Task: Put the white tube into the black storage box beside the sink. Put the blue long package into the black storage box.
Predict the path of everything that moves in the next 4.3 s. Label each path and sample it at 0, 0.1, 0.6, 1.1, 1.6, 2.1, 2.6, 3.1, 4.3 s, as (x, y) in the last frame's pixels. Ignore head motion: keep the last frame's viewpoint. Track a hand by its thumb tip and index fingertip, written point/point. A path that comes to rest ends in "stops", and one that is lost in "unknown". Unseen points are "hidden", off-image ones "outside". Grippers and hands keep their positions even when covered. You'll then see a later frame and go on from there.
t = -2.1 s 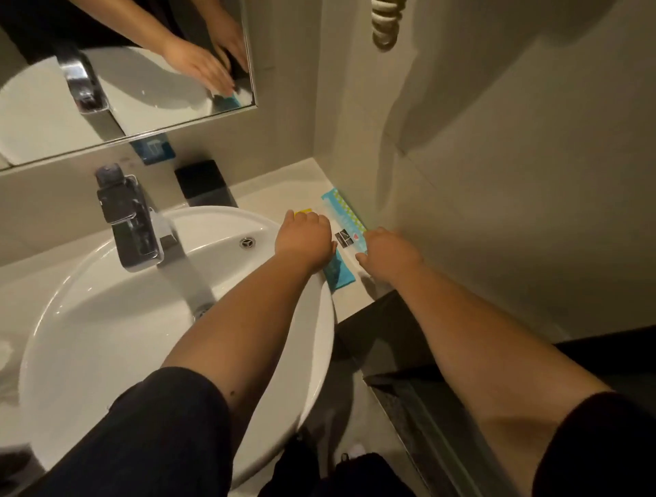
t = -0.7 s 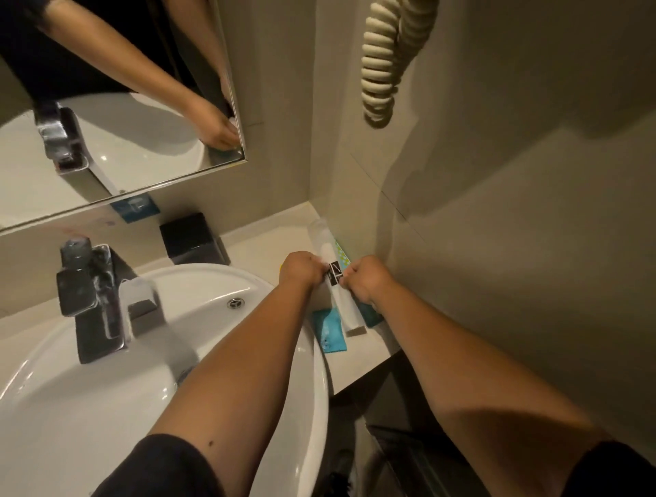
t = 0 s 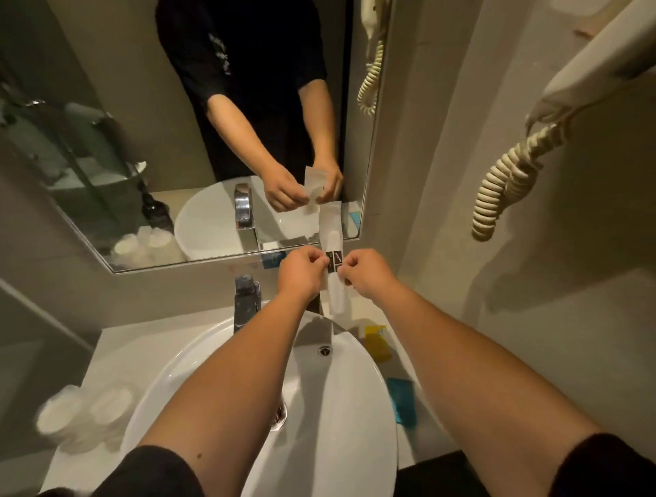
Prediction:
white tube packet with black label: (334, 260) (319, 253) (299, 258) (300, 275) stops
long blue package: (418, 335) (418, 335) (418, 335) (418, 335) (418, 335) (418, 335) (418, 335) hidden (412, 355)
left hand: (325, 257)/(328, 261) (309, 250)/(313, 253) (287, 258)/(292, 260) (289, 274)/(293, 279) (289, 279)/(292, 285) (289, 276)/(291, 282) (296, 275)/(290, 274) (348, 309)/(336, 301) (419, 359)/(408, 357)
right hand: (341, 272)/(343, 278) (325, 265)/(328, 268) (303, 267)/(305, 271) (302, 279)/(308, 289) (308, 280)/(311, 287) (308, 280)/(311, 285) (319, 271)/(323, 272) (381, 314)/(387, 309) (435, 374)/(433, 370)

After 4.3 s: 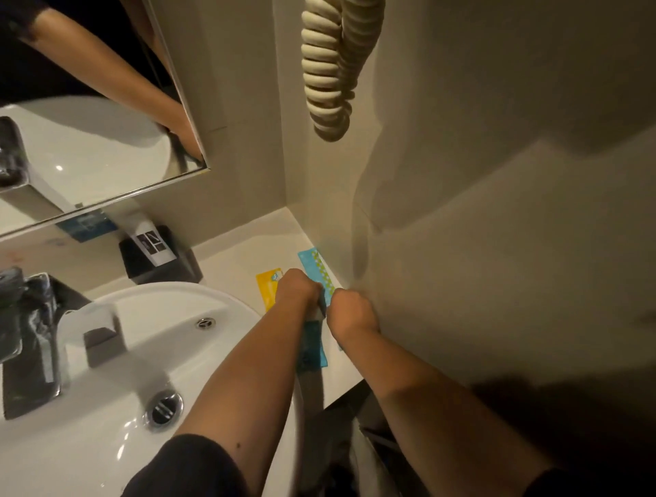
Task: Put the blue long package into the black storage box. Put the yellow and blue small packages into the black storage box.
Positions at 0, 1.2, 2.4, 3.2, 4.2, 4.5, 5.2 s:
long blue package: (324, 285) (201, 229) (151, 235) (153, 232) (146, 224) stops
small blue packet: (313, 346) (313, 346) (313, 346) (313, 346) (313, 346) (298, 341) (271, 288)
left hand: (322, 296)/(309, 297) (178, 227)/(180, 228) (127, 242)/(141, 246) (130, 238)/(133, 242) (200, 296)/(195, 299) (214, 313)/(203, 287) (215, 309)/(204, 281)
right hand: (340, 307)/(339, 302) (204, 245)/(203, 251) (165, 244)/(169, 251) (164, 237)/(171, 230) (292, 292)/(300, 285) (300, 342)/(313, 334) (268, 286)/(278, 288)

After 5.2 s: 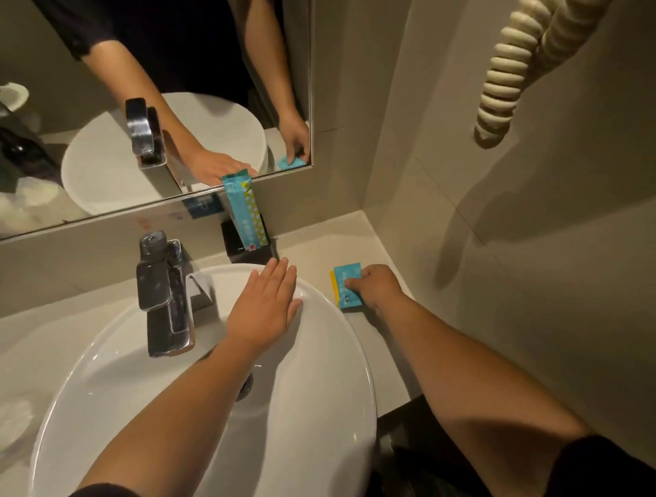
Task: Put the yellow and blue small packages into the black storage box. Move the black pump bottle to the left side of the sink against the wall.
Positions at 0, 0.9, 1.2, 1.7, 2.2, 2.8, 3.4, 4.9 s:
small blue packet: (348, 285) (338, 286) (318, 239) (251, 222) (249, 235) (247, 245) (242, 248) hidden
small yellow packet: (334, 286) (309, 250) (301, 237) (236, 226) (231, 232) (232, 244) (238, 249) hidden
left hand: (298, 296)/(287, 269) (297, 296)/(288, 269) (297, 298)/(288, 272) (296, 298)/(287, 273) (297, 298)/(287, 273) (298, 297)/(288, 273) (299, 299)/(289, 279) (282, 413)/(261, 380)
right hand: (344, 283)/(355, 286) (331, 280)/(339, 277) (312, 236)/(311, 228) (249, 217)/(248, 209) (250, 236)/(252, 224) (256, 237)/(255, 235) (262, 244)/(252, 239) (322, 404)/(321, 355)

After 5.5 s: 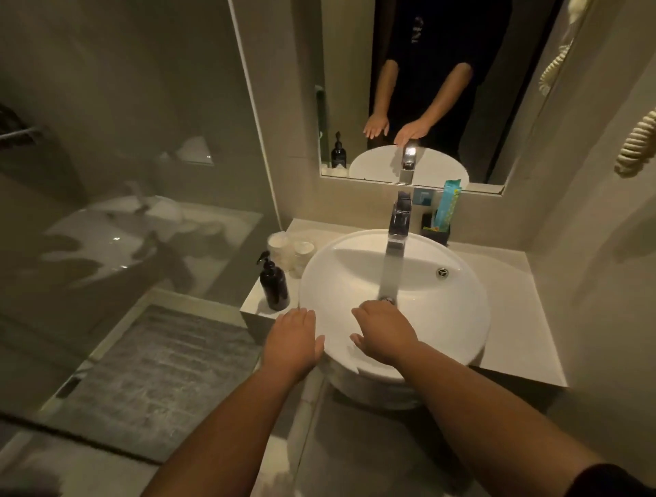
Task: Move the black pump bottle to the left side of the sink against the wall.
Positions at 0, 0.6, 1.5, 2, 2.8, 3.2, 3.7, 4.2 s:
black pump bottle: (274, 284) (274, 284) (268, 269) (288, 201) (327, 206) (331, 211) stops
left hand: (324, 332)/(313, 316) (257, 303)/(249, 284) (260, 275)/(259, 257) (279, 208)/(283, 191) (320, 208)/(322, 198) (324, 213)/(327, 205) (325, 212)/(327, 203) (318, 210)/(314, 201)
right hand: (351, 333)/(357, 317) (274, 300)/(283, 280) (266, 277)/(272, 258) (286, 214)/(295, 192) (325, 212)/(332, 199) (330, 217)/(335, 206) (331, 216)/(337, 205) (334, 216)/(345, 203)

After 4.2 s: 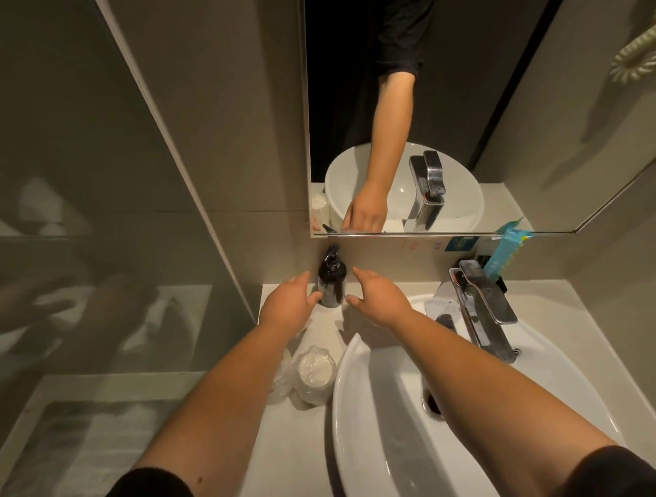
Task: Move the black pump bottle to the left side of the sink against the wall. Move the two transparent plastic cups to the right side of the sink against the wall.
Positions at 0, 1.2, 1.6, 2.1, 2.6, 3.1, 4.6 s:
plastic-wrapped cup: (315, 373) (314, 369) (312, 361) (362, 353) (527, 441) (631, 357) (529, 282)
left hand: (318, 289)/(305, 269) (315, 394)/(303, 383) (318, 378)/(303, 368) (361, 378)/(349, 352) (530, 469)/(517, 424) (632, 374)/(625, 347) (528, 296)/(518, 282)
right hand: (347, 296)/(355, 265) (329, 380)/(321, 355) (326, 379)/(319, 357) (378, 381)/(366, 343) (544, 484)/(532, 427) (654, 384)/(636, 351) (539, 296)/(535, 276)

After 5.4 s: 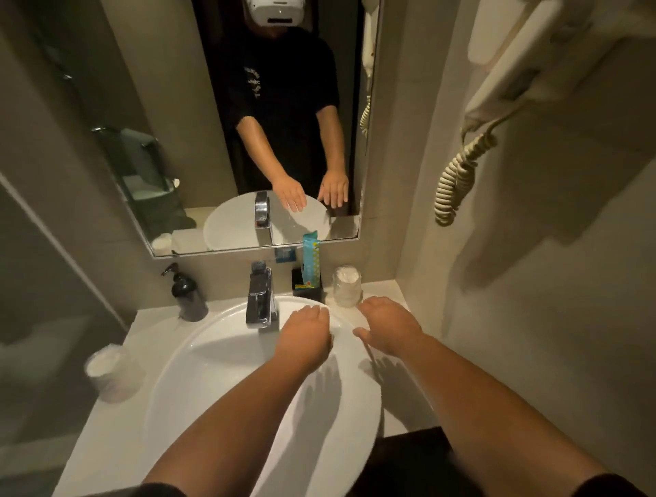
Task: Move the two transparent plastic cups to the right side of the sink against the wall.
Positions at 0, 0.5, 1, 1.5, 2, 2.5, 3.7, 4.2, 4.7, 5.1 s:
plastic-wrapped cup: (113, 372) (113, 372) (113, 372) (116, 369) (125, 369) (137, 344) (387, 286) (385, 287) (386, 286) (388, 282)
left hand: (331, 329)/(325, 311) (237, 397)/(219, 381) (82, 409)/(66, 401) (97, 385)/(82, 363) (110, 384)/(99, 373) (122, 364)/(113, 345) (384, 292)/(377, 283) (378, 292)/(375, 287) (381, 292)/(377, 285) (380, 291)/(380, 284)
right hand: (353, 329)/(359, 306) (271, 393)/(269, 359) (120, 396)/(131, 365) (106, 382)/(118, 341) (110, 387)/(127, 361) (119, 371)/(137, 343) (386, 297)/(392, 283) (380, 296)/(388, 282) (388, 297)/(394, 285) (392, 295)/(400, 282)

